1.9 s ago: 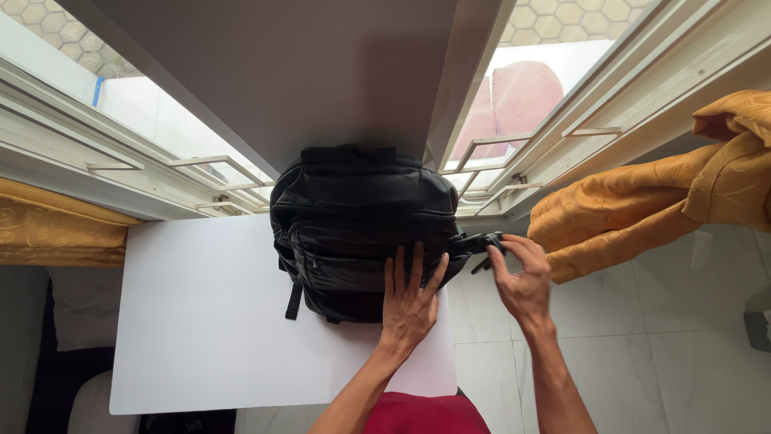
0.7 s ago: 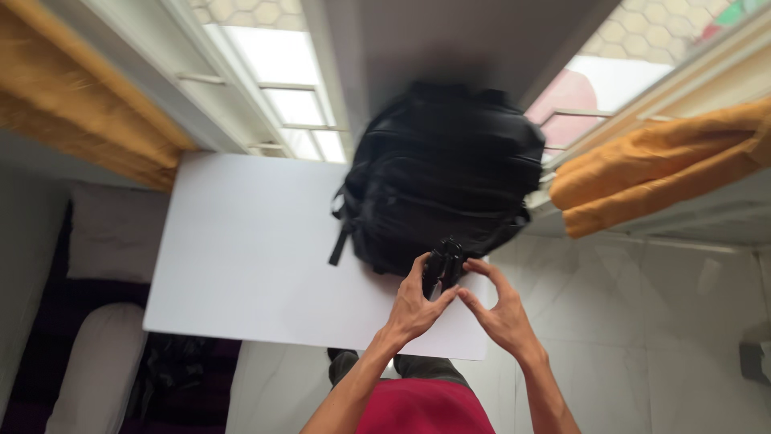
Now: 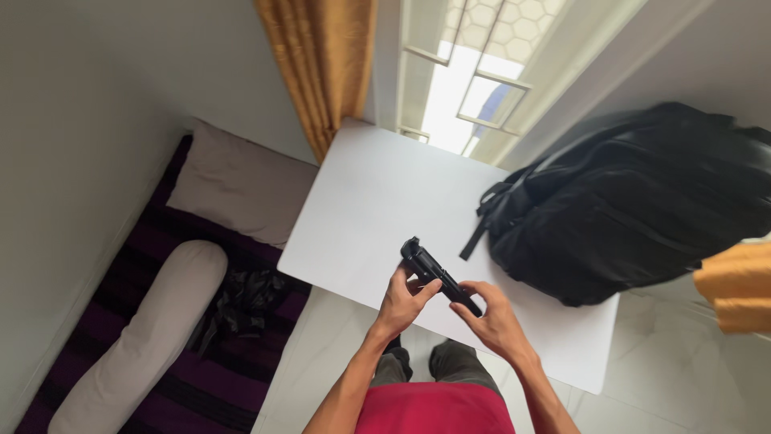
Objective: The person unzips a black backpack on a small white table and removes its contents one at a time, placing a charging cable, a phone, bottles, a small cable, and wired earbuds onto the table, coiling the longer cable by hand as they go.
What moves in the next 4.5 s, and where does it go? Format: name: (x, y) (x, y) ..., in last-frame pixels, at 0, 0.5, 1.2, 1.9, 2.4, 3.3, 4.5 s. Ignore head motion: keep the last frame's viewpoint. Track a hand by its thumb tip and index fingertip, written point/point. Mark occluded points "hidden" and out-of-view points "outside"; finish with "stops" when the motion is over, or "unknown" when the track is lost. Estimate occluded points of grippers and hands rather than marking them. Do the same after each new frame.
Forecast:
black folded selfie stick: (440, 276) (404, 238) (367, 193) (334, 179) (340, 177) (335, 171) (335, 171)
left hand: (439, 281)/(430, 261) (395, 258)/(380, 229) (367, 196)/(359, 193) (338, 179)/(336, 173) (347, 191)/(341, 168) (331, 202)/(324, 173) (457, 328)/(469, 290)
right hand: (452, 305)/(460, 285) (431, 247)/(431, 228) (374, 227)/(386, 211) (330, 199)/(346, 189) (338, 199)/(354, 191) (338, 221)/(363, 195) (477, 361)/(522, 357)

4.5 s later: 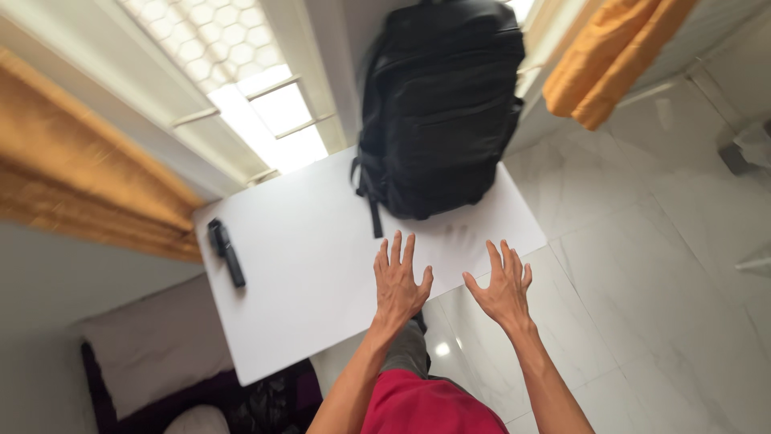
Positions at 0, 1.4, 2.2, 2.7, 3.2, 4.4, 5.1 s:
green cylindrical bottle: hidden (510, 97) (520, 76) (550, 65) (559, 106) (383, 272) (264, 234)
left hand: (428, 271)/(410, 237) (515, 140)/(515, 110) (518, 134)/(514, 104) (536, 119)/(522, 96) (542, 134)/(517, 122) (396, 293)/(364, 284) (310, 253)/(278, 246)
right hand: (464, 278)/(489, 244) (514, 115)/(516, 87) (522, 88)/(516, 74) (564, 62)/(565, 49) (578, 101)/(572, 86) (396, 252)/(380, 230) (282, 236)/(267, 212)

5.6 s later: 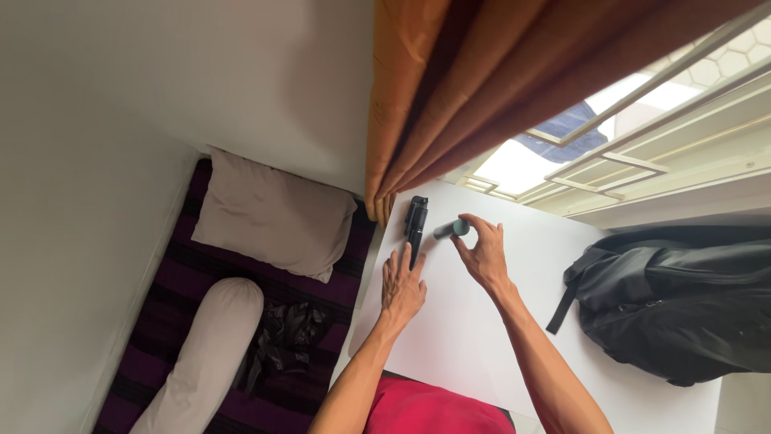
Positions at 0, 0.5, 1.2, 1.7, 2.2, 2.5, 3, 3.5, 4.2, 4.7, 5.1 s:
green cylindrical bottle: (452, 229) (444, 225) (450, 212) stops
left hand: (423, 284)/(421, 254) (420, 287)/(419, 257) (428, 293)/(426, 260) (461, 308)/(462, 274) (541, 370)/(549, 334) (614, 419)/(630, 385) (693, 415)/(714, 384) (720, 393)/(740, 369) (751, 385)/(764, 355) outside outside
right hand: (453, 238)/(460, 217) (444, 235)/(450, 213) (447, 256)/(469, 224) (478, 314)/(509, 279) (565, 390)/(611, 365) outside/(692, 427) (723, 421)/(767, 412) (764, 349)/(768, 339) (744, 334)/(748, 327) outside outside

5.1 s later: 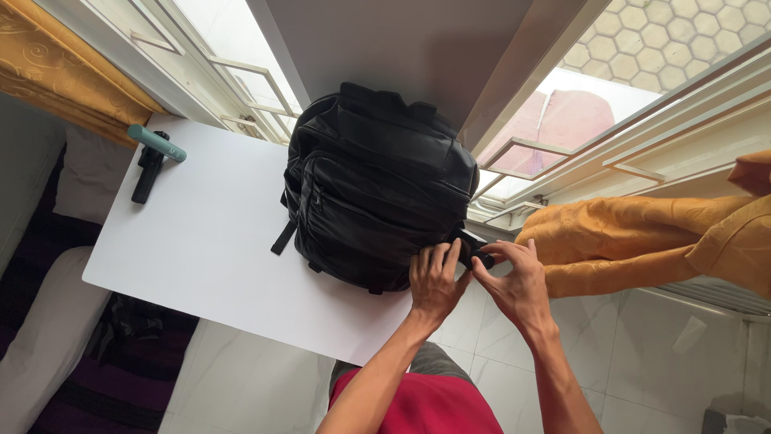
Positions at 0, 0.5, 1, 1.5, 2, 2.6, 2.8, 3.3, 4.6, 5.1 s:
black folded selfie stick: (149, 169) (149, 169) (149, 169) (149, 169) (149, 169) (149, 169) (149, 169) (149, 169) (168, 164) (173, 163)
dark perfume bottle with gold label: (475, 252) (439, 271) (335, 300) (230, 320) (204, 261) (218, 172) (218, 159) (200, 158) (199, 144) (199, 144)
left hand: (475, 269)/(456, 241) (436, 284)/(431, 263) (319, 299)/(324, 283) (201, 323)/(217, 304) (193, 269)/(187, 248) (185, 202)/(166, 178) (175, 182)/(150, 154) (174, 162)/(165, 139) (179, 194)/(179, 169) (177, 196)/(185, 171)
right hand: (474, 261)/(484, 249) (457, 265)/(461, 241) (336, 299)/(346, 279) (232, 318)/(245, 297) (198, 270)/(206, 240) (215, 182)/(224, 163) (216, 168)/(224, 152) (199, 164)/(206, 151) (221, 197)/(237, 167) (208, 207)/(224, 173)

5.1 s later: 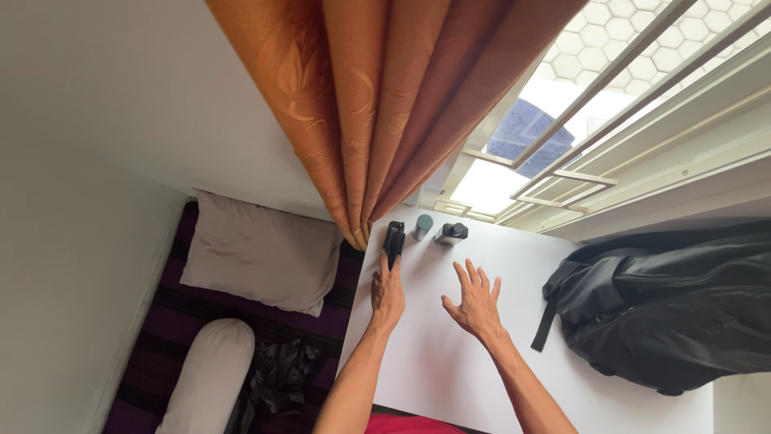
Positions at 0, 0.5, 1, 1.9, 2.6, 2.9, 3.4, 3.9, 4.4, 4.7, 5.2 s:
black folded selfie stick: (393, 251) (398, 270) stops
black backpack: (669, 310) (669, 310) (669, 310) (669, 310) (669, 310) (669, 310) (669, 310) (669, 310) (669, 310) (669, 310) (703, 315)
left hand: (392, 284)/(396, 256) (420, 304)/(407, 272) (484, 355)/(476, 315) (625, 421)/(626, 377) (625, 364)/(613, 328) (619, 335)/(614, 309) (606, 320)/(598, 310) (616, 314)/(604, 316) (670, 334)/(664, 321) (679, 338)/(669, 318) (677, 333)/(675, 327)
right hand: (444, 301)/(457, 264) (442, 313)/(457, 273) (500, 373)/(529, 335) outside (700, 405)/(737, 380) (736, 392)/(762, 371) (690, 362)/(700, 335) (654, 341)/(663, 323) (668, 328)/(676, 324) (695, 330)/(704, 323) (705, 335)/(714, 330)

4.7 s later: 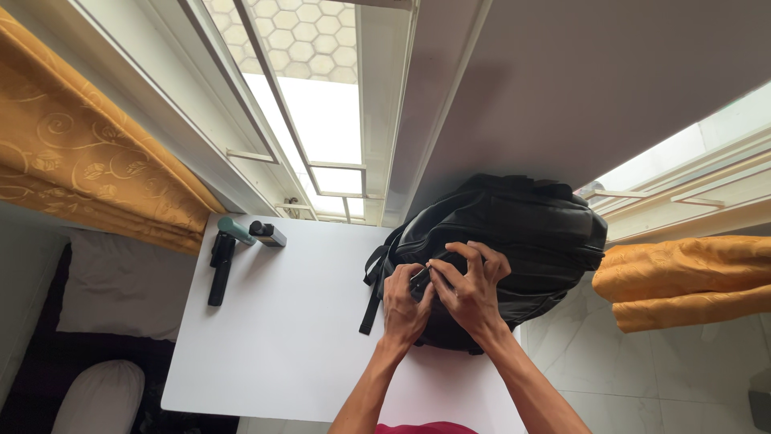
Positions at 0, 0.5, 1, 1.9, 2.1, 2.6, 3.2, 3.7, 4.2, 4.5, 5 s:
black backpack: (492, 262) (490, 263) (490, 261) (489, 263) (487, 262) (482, 266) (482, 271) (478, 269) stops
left hand: (432, 285)/(421, 268) (428, 280)/(424, 275) (432, 278)/(427, 269) (452, 286)/(441, 267) (452, 273)/(446, 266) (452, 279)/(444, 272) (481, 279)/(474, 270) (469, 280)/(464, 275) (508, 289)/(498, 273) (516, 287)/(512, 278) (507, 290)/(500, 290)
right hand: (431, 274)/(435, 267) (441, 277)/(446, 271) (433, 274)/(442, 269) (459, 274)/(469, 270) (459, 276)/(469, 272) (490, 276)/(499, 275) (493, 280)/(502, 277) (523, 281)/(531, 278) (526, 286)/(532, 283) (527, 292)/(537, 288) (546, 299)/(553, 297)

